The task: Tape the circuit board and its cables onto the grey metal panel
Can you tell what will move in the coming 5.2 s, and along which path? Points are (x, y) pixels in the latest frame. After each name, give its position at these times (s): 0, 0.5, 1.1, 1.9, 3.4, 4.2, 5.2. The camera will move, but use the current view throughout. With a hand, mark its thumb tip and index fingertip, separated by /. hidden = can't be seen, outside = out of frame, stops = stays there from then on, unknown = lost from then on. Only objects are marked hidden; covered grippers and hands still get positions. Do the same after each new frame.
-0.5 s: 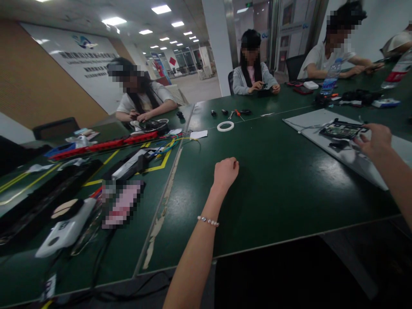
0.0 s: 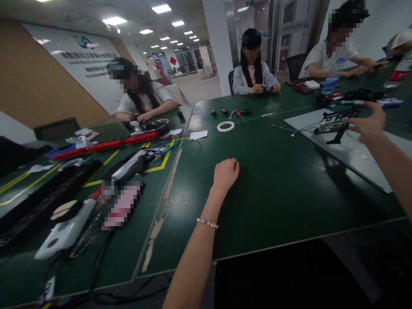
circuit board in black bracket with cables: hidden hidden (257, 170) (238, 168) stops
white tape strip: hidden hidden (342, 146) (342, 146) (275, 162) (191, 270) (191, 269)
left hand: (237, 164)/(238, 167) (236, 161)/(238, 163) (235, 153)/(243, 154) (225, 162)/(224, 164) stops

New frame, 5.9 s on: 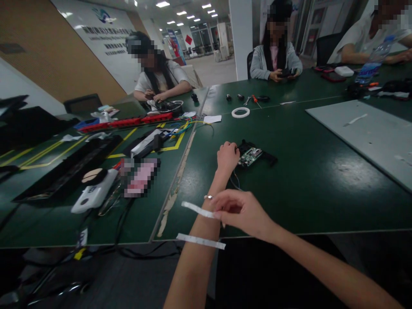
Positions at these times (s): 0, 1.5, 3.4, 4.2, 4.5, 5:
grey metal panel: (373, 138) (373, 138) (368, 156) (359, 156) (346, 155) (325, 156)
white tape strip: (201, 210) (204, 224) (206, 226) (204, 227) stops
white tape strip: (356, 119) (351, 120) hidden (402, 118) (377, 115) (338, 115)
left hand: (237, 149)/(237, 149) (236, 148)/(237, 148) (243, 148)/(233, 148) (244, 151)/(232, 154) (240, 140)/(237, 146) (245, 139)/(244, 143)
right hand: (216, 220)/(212, 209) (350, 123)/(357, 113) (407, 137)/outside (378, 139)/(384, 130) (359, 137)/(363, 127) (328, 134)/(327, 125)

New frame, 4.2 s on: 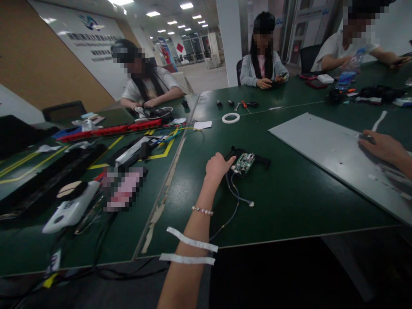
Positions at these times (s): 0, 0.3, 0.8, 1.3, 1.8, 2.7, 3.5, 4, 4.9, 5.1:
circuit board in black bracket with cables: (244, 162) (243, 158) (246, 162) (245, 174) (246, 176) (249, 169) (263, 163) stops
grey metal panel: (344, 158) (332, 158) (312, 159) (283, 170) (281, 173) (275, 169) (269, 174) (266, 179) stops
white tape strip: (187, 259) (182, 259) (181, 258) (183, 257) (186, 257) (183, 257) (182, 253) (178, 254) (179, 257) (178, 258)
white tape strip: (192, 241) (186, 242) (186, 241) (188, 240) (191, 240) (187, 241) (187, 235) (183, 236) (184, 241) (184, 242)
white tape strip: (379, 121) (357, 119) (322, 120) (275, 128) (310, 122) (308, 123) (300, 124) (296, 126) (290, 124) (270, 129)
left hand: (234, 157)/(223, 161) (230, 147)/(228, 153) (234, 146)/(233, 150) (241, 156)/(240, 160) (243, 158)/(239, 161) (242, 185)/(248, 155) (258, 176)/(259, 153) (259, 178)/(259, 156) (254, 180)/(253, 151) (254, 180)/(254, 152)
right hand: (360, 141)/(365, 133) (343, 139)/(346, 131) (314, 138)/(314, 129) (279, 147)/(272, 137) (296, 142)/(300, 134) (298, 145)/(301, 134) (295, 148)/(293, 136) (292, 149)/(291, 137) (300, 132)/(293, 126) (289, 137)/(280, 134)

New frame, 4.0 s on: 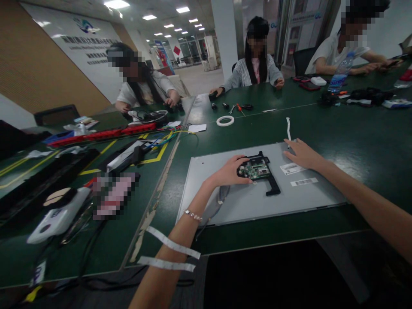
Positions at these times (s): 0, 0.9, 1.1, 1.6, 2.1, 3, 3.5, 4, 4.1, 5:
white tape strip: (167, 264) (168, 268) (167, 269) (169, 269) (182, 255) stops
white tape strip: (173, 245) (174, 250) (174, 251) (175, 251) (189, 239) stops
white tape strip: (288, 130) (281, 128) (261, 134) (256, 158) (259, 156) (264, 158) stops
left hand: (251, 183)/(251, 160) (246, 186)/(245, 155) (246, 185)/(247, 157) (255, 175)/(251, 151) (255, 159)/(257, 153) (257, 165)/(260, 157) stops
right hand: (285, 153)/(285, 141) (291, 137)/(285, 131) (280, 142)/(272, 139) (270, 161)/(264, 162) (269, 161)/(264, 159) (274, 163)/(272, 166) (276, 166)/(271, 165) (274, 168)/(268, 167) (273, 169)/(267, 168) (279, 158)/(276, 158)

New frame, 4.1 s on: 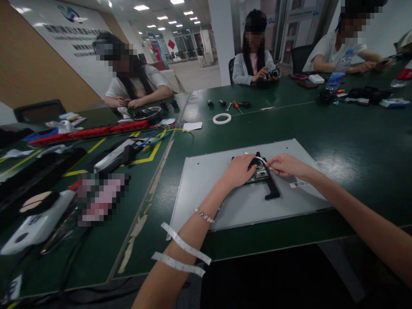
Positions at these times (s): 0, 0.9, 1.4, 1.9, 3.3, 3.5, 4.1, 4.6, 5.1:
white tape strip: (178, 264) (179, 265) (180, 264) (180, 264) (180, 265) (175, 267) (171, 266) (168, 267) (172, 266)
white tape strip: (186, 246) (186, 247) (186, 246) (187, 246) (186, 246) (182, 247) (179, 246) (174, 254) (185, 232)
left hand: (256, 166)/(257, 157) (256, 165)/(257, 159) (257, 165)/(257, 159) (256, 166)/(257, 159) (253, 164)/(252, 150) (245, 155)/(246, 142) (228, 149)/(228, 141) (226, 150)/(226, 143) (226, 152)/(228, 146)
right hand: (272, 170)/(266, 168) (279, 158)/(275, 159) (277, 170)/(269, 169) (275, 171)/(267, 172) (283, 181)/(270, 173) (286, 175)/(275, 167) (218, 233)/(207, 228) (183, 272)/(183, 260) (199, 238)/(193, 234)

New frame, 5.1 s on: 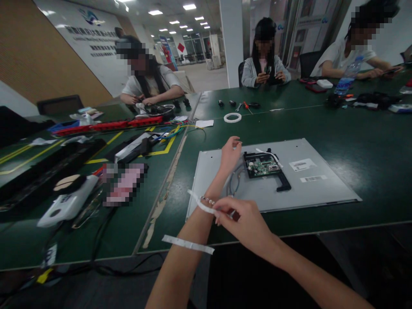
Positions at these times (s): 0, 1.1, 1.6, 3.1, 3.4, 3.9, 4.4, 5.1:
white tape strip: (188, 245) (175, 256) (173, 259) (176, 260) (176, 260) (178, 260) (178, 257) (202, 241)
white tape strip: (207, 208) (235, 157) (234, 168) (240, 174) (240, 174) (242, 177) stops
left hand: (239, 145)/(241, 140) (229, 149)/(234, 148) (230, 151)/(235, 149) (241, 171)/(242, 165) (240, 176)/(241, 164) (240, 173)/(238, 164) (236, 161)/(235, 162) (235, 163)/(236, 162)
right hand: (219, 214)/(213, 211) (241, 165)/(234, 164) (245, 177)/(241, 176) (249, 186)/(244, 186) (246, 195)/(241, 186) (250, 229)/(245, 195) (231, 231)/(221, 216) (211, 239)/(211, 240)

